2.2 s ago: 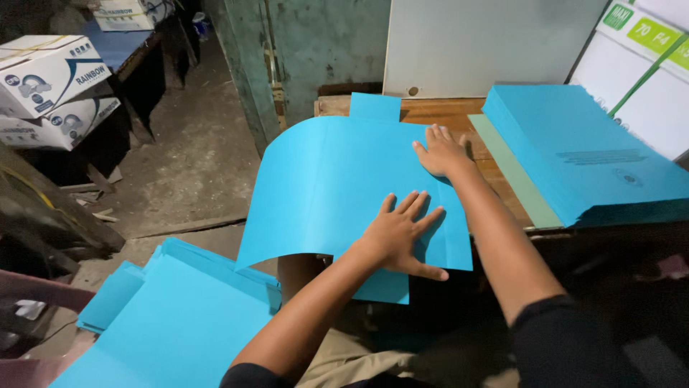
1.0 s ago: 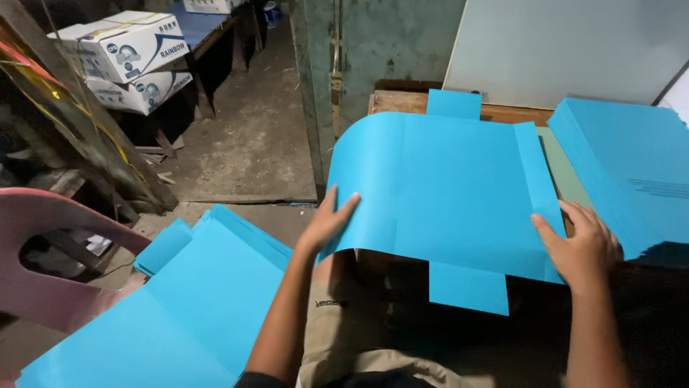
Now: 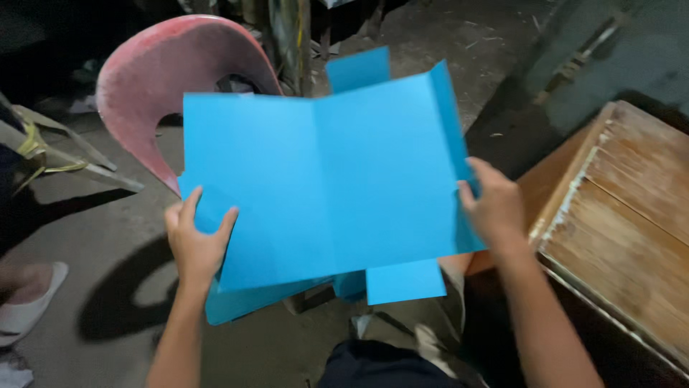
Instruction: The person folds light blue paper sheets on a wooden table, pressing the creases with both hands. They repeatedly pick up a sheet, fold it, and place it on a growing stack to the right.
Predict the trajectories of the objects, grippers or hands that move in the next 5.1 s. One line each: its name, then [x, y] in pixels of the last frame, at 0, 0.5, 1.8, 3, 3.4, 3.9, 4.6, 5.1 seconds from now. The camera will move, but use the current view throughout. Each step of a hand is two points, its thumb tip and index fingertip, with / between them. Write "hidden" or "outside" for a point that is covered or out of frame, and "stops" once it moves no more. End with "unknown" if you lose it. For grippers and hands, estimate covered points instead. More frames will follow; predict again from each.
light blue paper folder: [326, 183] [283, 213] [517, 255] stops
left hand: [236, 214]/[201, 192] [248, 259]/[218, 239] outside outside outside [634, 242]/[626, 201] [633, 245]/[620, 201] [674, 270]/[635, 202]
right hand: [464, 186]/[469, 160] [383, 217]/[386, 192] outside outside outside outside outside outside

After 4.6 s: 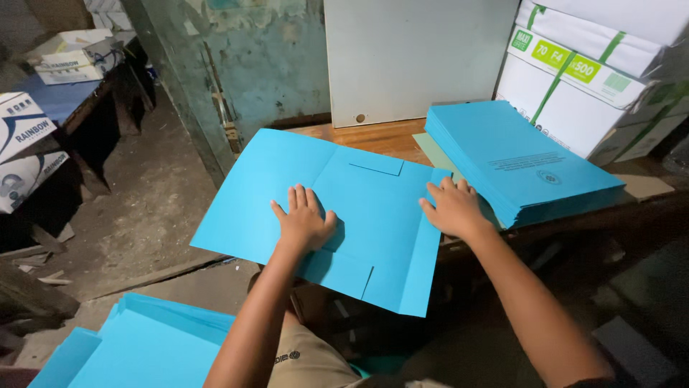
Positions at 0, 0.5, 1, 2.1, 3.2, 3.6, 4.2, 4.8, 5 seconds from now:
light blue paper folder: [323, 213] [318, 214] [316, 211] [310, 204] [302, 200] [304, 200] [302, 208] [328, 262] [322, 259]
left hand: [333, 212]/[311, 192] [350, 212]/[309, 190] [344, 209]/[304, 189] [369, 216]/[342, 185] [353, 239]/[359, 222] [369, 276]/[360, 218] [371, 283]/[366, 229] [403, 300]/[398, 262] [367, 229]/[358, 220]
right hand: [422, 201]/[430, 188] [420, 202]/[435, 187] [411, 223]/[424, 200] [402, 263]/[406, 213] [388, 195]/[398, 177] [387, 194]/[396, 176] [389, 204]/[394, 181] [401, 224]/[416, 217] [387, 220]/[399, 208]

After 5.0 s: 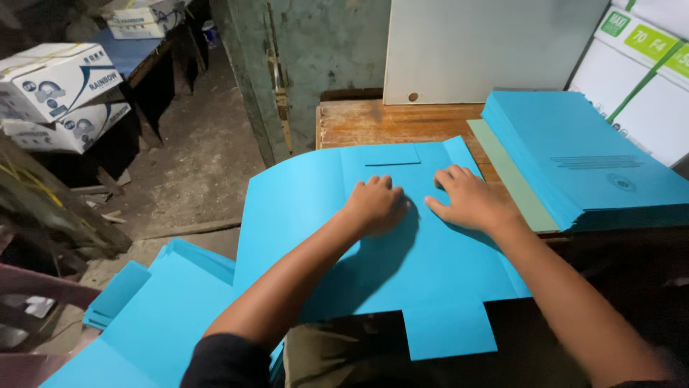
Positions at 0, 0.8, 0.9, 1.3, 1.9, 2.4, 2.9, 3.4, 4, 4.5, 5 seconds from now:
light blue paper folder: [355, 232] [351, 277] [355, 280] [358, 275] [342, 262] [349, 264] [349, 262] [349, 262] [287, 258] [46, 377] outside
left hand: [405, 208]/[397, 198] [394, 192]/[394, 165] [394, 179]/[398, 163] [377, 169]/[376, 169] [398, 193]/[388, 172] [401, 197]/[389, 177] [411, 206]/[391, 173] [377, 209]/[372, 181] [203, 282]/[169, 253] outside outside
right hand: [427, 202]/[442, 191] [438, 260]/[437, 214] [438, 233]/[441, 220] [408, 192]/[408, 173] [401, 188]/[392, 172] [399, 195]/[399, 176] [431, 197]/[452, 176] [478, 229]/[491, 210] [443, 203]/[444, 181] [264, 197]/[257, 186] [213, 265]/[208, 254]

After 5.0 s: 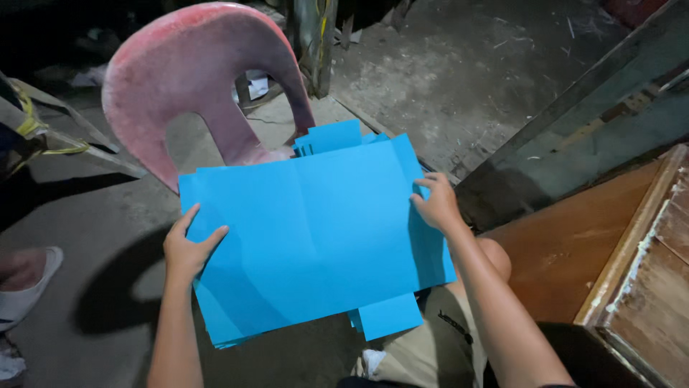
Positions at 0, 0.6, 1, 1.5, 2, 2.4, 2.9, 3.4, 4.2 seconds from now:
light blue paper folder: [312, 237] outside stops
left hand: [226, 228]/[198, 206] [447, 207]/[443, 174] outside outside outside outside outside outside [688, 260]/outside
right hand: [413, 199]/[415, 185] [477, 203]/[490, 173] outside outside outside outside outside outside outside

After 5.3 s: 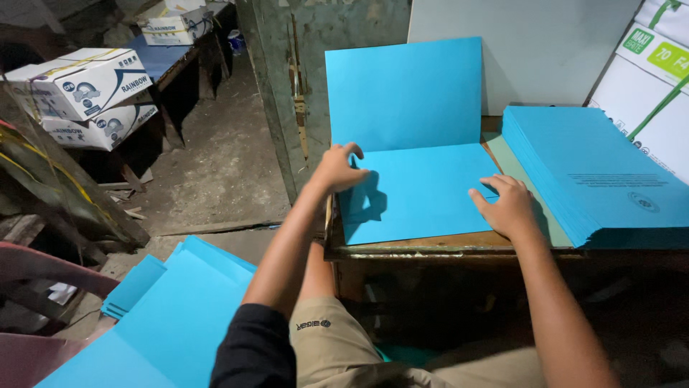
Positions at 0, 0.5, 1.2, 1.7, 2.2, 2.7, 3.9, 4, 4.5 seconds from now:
light blue paper folder: [409, 148] [408, 149] [409, 149] [395, 150] [395, 150] [395, 151] stops
left hand: [368, 173]/[362, 159] [363, 191]/[334, 182] [376, 203]/[346, 180] [369, 204]/[352, 185] [380, 212]/[353, 183] [379, 213]/[353, 184] [377, 214]/[348, 183] [376, 236]/[349, 184] [377, 257]/[351, 184]
right hand: [470, 192]/[479, 183] [471, 194]/[480, 184] [520, 174]/[519, 159] [475, 182]/[483, 174] [469, 181]/[483, 174] [468, 184]/[483, 170] [442, 223]/[464, 241] [442, 236]/[459, 251] [393, 269]/[396, 235]

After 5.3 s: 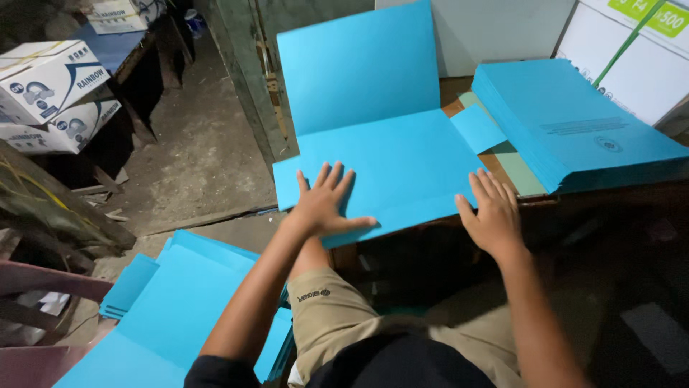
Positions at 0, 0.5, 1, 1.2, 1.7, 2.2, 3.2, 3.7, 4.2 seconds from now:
light blue paper folder: [370, 123] [346, 178] [359, 170] [358, 171] [359, 177] [357, 179] [373, 177] [294, 209] [126, 359]
left hand: [375, 226]/[353, 173] [433, 288]/[413, 243] [414, 221]/[388, 183] [414, 196]/[390, 178] [437, 134]/[420, 117] [388, 150]/[374, 130] [289, 182]/[274, 189] [182, 238]/[155, 236] outside
right hand: [456, 199]/[470, 177] [432, 207]/[442, 171] [424, 179]/[438, 159] [425, 191]/[436, 163] [425, 196]/[437, 165] [421, 195]/[436, 166] [455, 196]/[489, 179] [427, 214]/[437, 180] [243, 248]/[236, 237]

